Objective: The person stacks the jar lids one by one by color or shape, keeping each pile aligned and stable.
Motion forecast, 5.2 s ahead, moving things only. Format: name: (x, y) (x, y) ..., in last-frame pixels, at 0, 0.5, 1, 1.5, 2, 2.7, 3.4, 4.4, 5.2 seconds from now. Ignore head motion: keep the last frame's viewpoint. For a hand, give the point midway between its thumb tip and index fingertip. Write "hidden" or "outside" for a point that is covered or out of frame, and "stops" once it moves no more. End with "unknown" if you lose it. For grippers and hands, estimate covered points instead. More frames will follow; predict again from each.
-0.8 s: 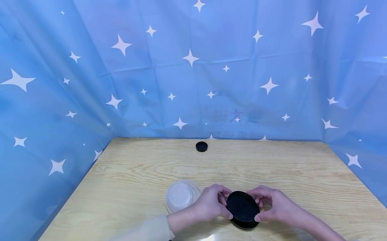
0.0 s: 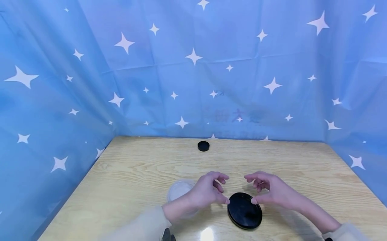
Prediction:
small black jar lid: (204, 146) (204, 146) (204, 146) (204, 146) (204, 146) (203, 146) (203, 149) (204, 152) (216, 160)
left hand: (234, 190) (211, 158) (198, 145) (200, 141) (201, 140) (203, 143) (205, 149) (206, 152) (216, 161)
right hand: (253, 188) (238, 160) (225, 149) (217, 143) (217, 146) (213, 145) (212, 150) (212, 151) (225, 160)

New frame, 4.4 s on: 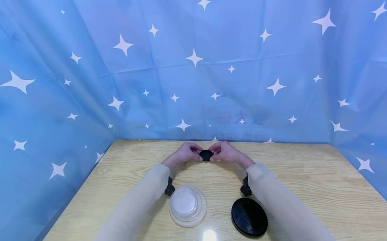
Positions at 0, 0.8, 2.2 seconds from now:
small black jar lid: (206, 155) (218, 164) (247, 205)
left hand: (207, 155) (219, 165) (247, 206)
right hand: (214, 155) (228, 164) (256, 206)

